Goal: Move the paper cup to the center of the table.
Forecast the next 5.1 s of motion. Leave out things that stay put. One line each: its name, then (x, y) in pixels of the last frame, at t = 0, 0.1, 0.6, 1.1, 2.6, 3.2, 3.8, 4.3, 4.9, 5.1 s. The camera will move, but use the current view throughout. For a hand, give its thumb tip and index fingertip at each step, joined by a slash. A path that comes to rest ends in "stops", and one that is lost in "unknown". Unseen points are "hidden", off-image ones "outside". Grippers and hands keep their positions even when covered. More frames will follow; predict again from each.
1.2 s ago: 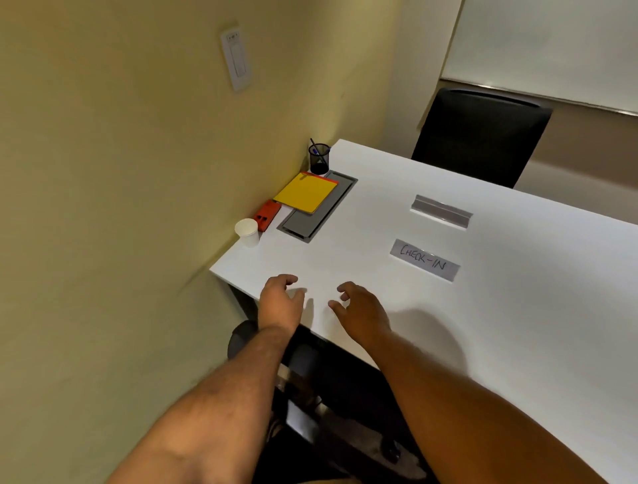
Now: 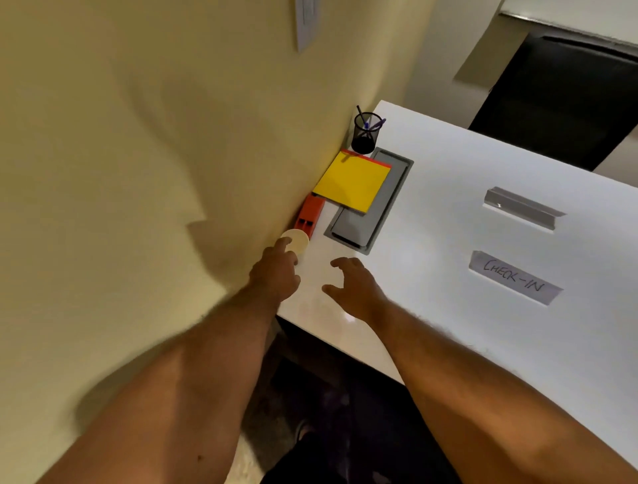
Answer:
white paper cup: (294, 244) (293, 240) (327, 246) (465, 325) (586, 374) (596, 350) (586, 355) (587, 358) (569, 384) (557, 378)
white paper cup: (297, 252) (297, 249) (330, 256) (449, 321) outside (604, 336) (581, 322) (534, 300) (452, 262) (440, 258)
left hand: (295, 277)/(292, 263) (297, 276)/(294, 259) (328, 271)/(325, 259) (440, 328)/(428, 335) (554, 377)/(547, 372) (561, 360)/(562, 367) (558, 373)/(551, 359) (551, 373)/(553, 367) (529, 405)/(539, 394) (517, 400)/(527, 388)
right hand: (322, 285)/(332, 262) (323, 284)/(333, 262) (346, 281)/(355, 254) (434, 341)/(439, 302) (633, 433)/outside (601, 356)/(624, 338) (587, 341)/(605, 320) (545, 319)/(553, 295) (470, 280)/(476, 253) (459, 277)/(465, 249)

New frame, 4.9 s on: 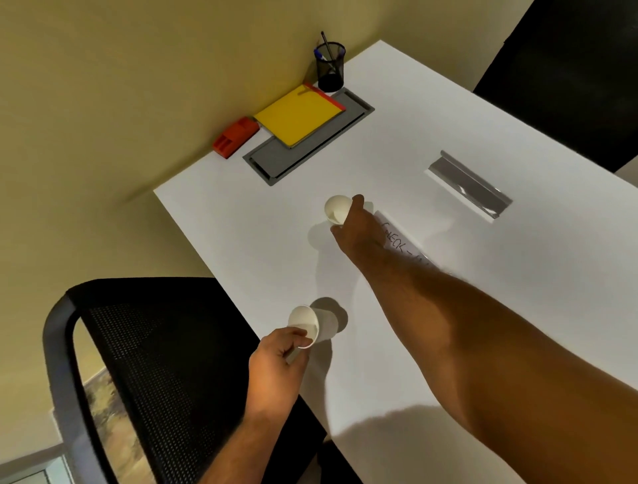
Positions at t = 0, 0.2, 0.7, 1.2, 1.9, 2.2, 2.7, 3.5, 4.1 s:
white paper cup: (312, 325) (308, 320) (314, 303) (337, 359) outside outside outside outside outside
white paper cup: (341, 211) (334, 204) (323, 201) stops
left hand: (305, 348)/(309, 337) (299, 340)/(303, 329) (306, 314)/(305, 307) (350, 388)/(314, 342) outside outside outside outside outside
right hand: (335, 226)/(356, 202) (328, 221)/(349, 196) (341, 294)/(334, 266) (341, 394)/(351, 359) outside outside outside outside outside

